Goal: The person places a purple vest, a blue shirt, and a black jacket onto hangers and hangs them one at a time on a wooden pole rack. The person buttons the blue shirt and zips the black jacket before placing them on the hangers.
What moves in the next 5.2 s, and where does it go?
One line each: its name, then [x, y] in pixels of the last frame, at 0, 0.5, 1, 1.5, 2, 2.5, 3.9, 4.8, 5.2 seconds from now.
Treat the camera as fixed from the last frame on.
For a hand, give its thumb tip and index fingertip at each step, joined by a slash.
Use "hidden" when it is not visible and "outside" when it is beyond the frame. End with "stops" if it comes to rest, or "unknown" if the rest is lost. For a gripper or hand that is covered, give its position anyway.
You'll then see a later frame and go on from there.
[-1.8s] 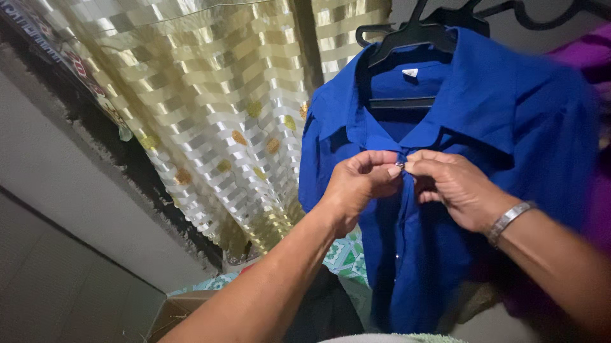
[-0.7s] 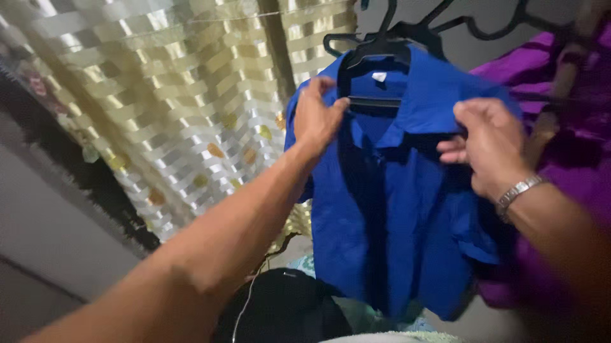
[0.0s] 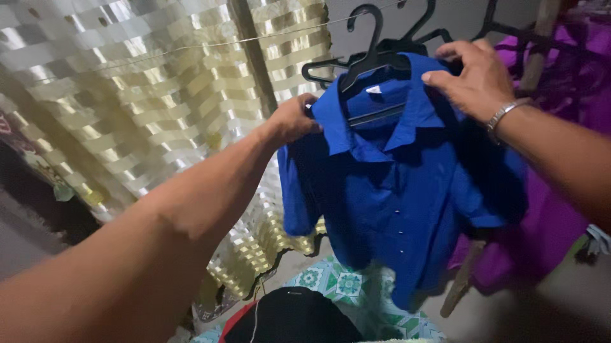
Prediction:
blue button-up shirt: [396, 181] [384, 185] [381, 186] [385, 191] [383, 187] [382, 196] [390, 193] [397, 188] [402, 184]
black plastic hanger: [372, 65] [367, 61] [366, 69] [368, 68] [369, 71] [359, 79] [359, 79] [360, 73] [369, 73]
left hand: [322, 129]/[320, 108] [297, 102]/[297, 101] [307, 92]/[304, 103] [270, 139]/[273, 122] [271, 137]/[274, 130] [293, 177]/[289, 179] [408, 247]/[401, 237] [326, 108]/[308, 79] [333, 110]/[318, 95]
right hand: [429, 78]/[443, 54] [428, 66]/[429, 62] [432, 78]/[433, 74] [455, 107]/[451, 87] [459, 113]/[466, 89] [461, 193]/[485, 195] [458, 170]/[458, 160] [448, 107]/[443, 95] [460, 95]/[450, 79]

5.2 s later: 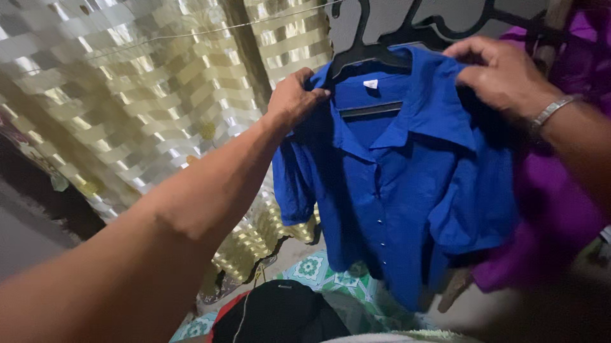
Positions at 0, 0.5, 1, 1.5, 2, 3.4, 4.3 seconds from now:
blue button-up shirt: [396, 171] [385, 173] [381, 166] [411, 162] [500, 192] outside outside
black plastic hanger: [363, 53] [359, 52] [359, 42] [402, 27] [521, 37] outside outside
left hand: [327, 94]/[312, 79] [322, 88]/[312, 78] [321, 79]/[312, 59] [350, 68]/[344, 50] [441, 87]/[443, 65] outside outside
right hand: [459, 76]/[449, 59] [421, 53]/[423, 44] [405, 65]/[405, 42] [455, 49]/[464, 22] [583, 69]/[588, 38] outside outside

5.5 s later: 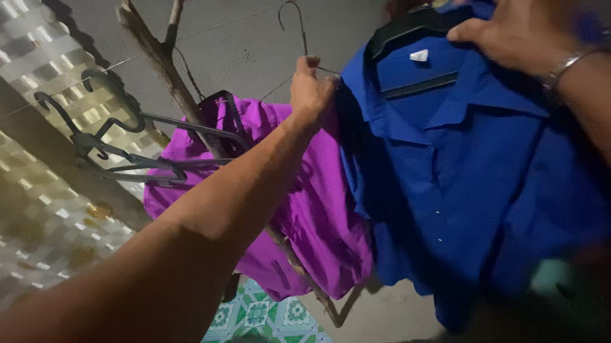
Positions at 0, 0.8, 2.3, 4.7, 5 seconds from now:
blue button-up shirt: [458, 162] [449, 157] [397, 159] hidden hidden
black plastic hanger: [411, 26] [403, 26] [323, 54] hidden hidden
thin wire hanger: [307, 65] [345, 43] hidden hidden hidden
left hand: [332, 79]/[317, 58] [350, 46]/[347, 39] [335, 116]/[339, 107] [114, 210]/[107, 190] [49, 296]/[42, 277]
right hand: [454, 32]/[493, 35] [439, 40]/[449, 10] [357, 68]/[362, 46] [86, 184]/[105, 187] outside

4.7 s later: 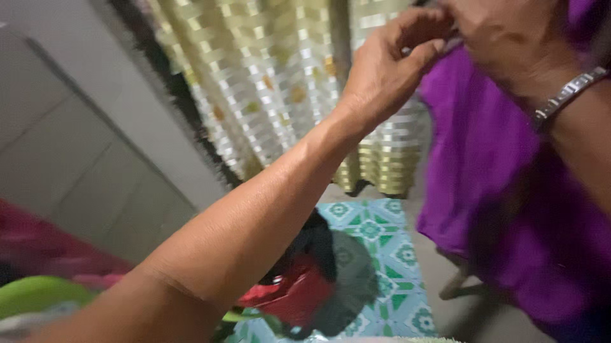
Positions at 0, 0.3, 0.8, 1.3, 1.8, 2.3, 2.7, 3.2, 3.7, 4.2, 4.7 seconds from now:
black jacket with striped trim: [307, 243] [307, 243] [307, 243] [307, 243] [311, 203] [281, 181] [268, 160] [281, 148] [296, 131] [367, 135] [415, 158]
left hand: [439, 42]/[446, 16] [337, 86]/[339, 68] [243, 136]/[243, 124] [252, 191]/[253, 183] [264, 203]/[263, 189] [245, 155]/[235, 136] [218, 120]/[223, 118] [232, 108]/[236, 101] [244, 48]/[271, 60] [319, 79]/[328, 57] [378, 6]/[396, 15]
right hand: outside/[460, 10] [322, 46]/[315, 45] [234, 120]/[236, 118] [257, 188]/[260, 182] [296, 203]/[295, 199] [230, 119]/[232, 117] [253, 136]/[253, 136] [250, 58]/[250, 62] [258, 84]/[259, 65] [356, 41]/[356, 66] [438, 111]/[461, 125]

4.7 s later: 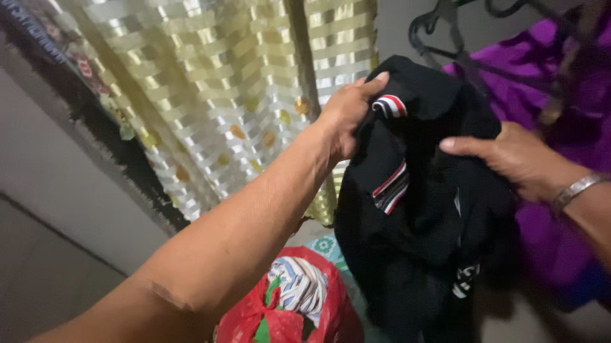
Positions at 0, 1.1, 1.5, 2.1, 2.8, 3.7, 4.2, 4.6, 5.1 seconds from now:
black jacket with striped trim: [425, 195] [453, 178] [441, 210] [420, 172] [392, 210] [368, 243] [371, 233] [379, 217] [379, 224]
left hand: [383, 71]/[389, 75] [357, 130]/[370, 119] [412, 91]/[419, 76] [380, 170]/[388, 177] [371, 152]/[380, 145] [341, 151]/[369, 174] [367, 177]/[370, 180] [360, 156]/[356, 167] [378, 180]/[366, 124]
right hand: [449, 152]/[465, 160] [490, 67]/[485, 55] [436, 120]/[433, 114] [429, 78]/[421, 68] [402, 172]/[397, 160] [385, 227]/[394, 227] [374, 155]/[362, 167] [386, 158]/[379, 163] [390, 126]/[377, 129]

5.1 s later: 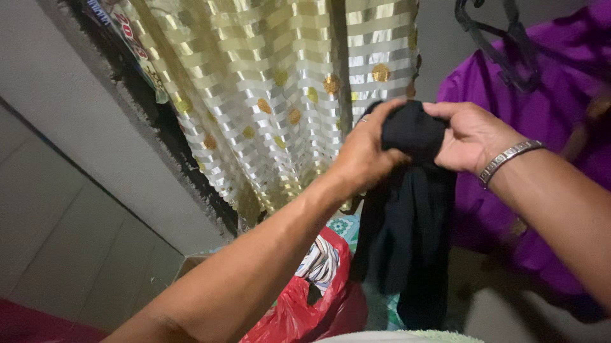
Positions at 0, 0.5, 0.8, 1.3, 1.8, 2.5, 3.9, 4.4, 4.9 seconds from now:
black jacket with striped trim: [406, 205] [425, 193] [416, 184] [424, 170] [432, 170] [414, 179] [432, 173] [401, 208] [419, 211]
black plastic hanger: [506, 40] [506, 40] [506, 40] [506, 40] [506, 40] [506, 40] [506, 40] [506, 40] [511, 12]
left hand: [410, 160]/[404, 100] [402, 77]/[419, 94] [403, 81]/[410, 104] [373, 83]/[381, 91] [436, 133]/[433, 129] [415, 108]/[387, 94] [413, 120]/[421, 136] [400, 104]/[425, 119] [413, 102]/[438, 111]
right hand: [428, 106]/[412, 109] [423, 134]/[434, 72] [445, 109]/[436, 89] [458, 61]/[445, 58] [495, 19]/[482, 33] [455, 51]/[442, 48] [477, 61]/[463, 42] [526, 17]/[534, 8] [532, 30]/outside

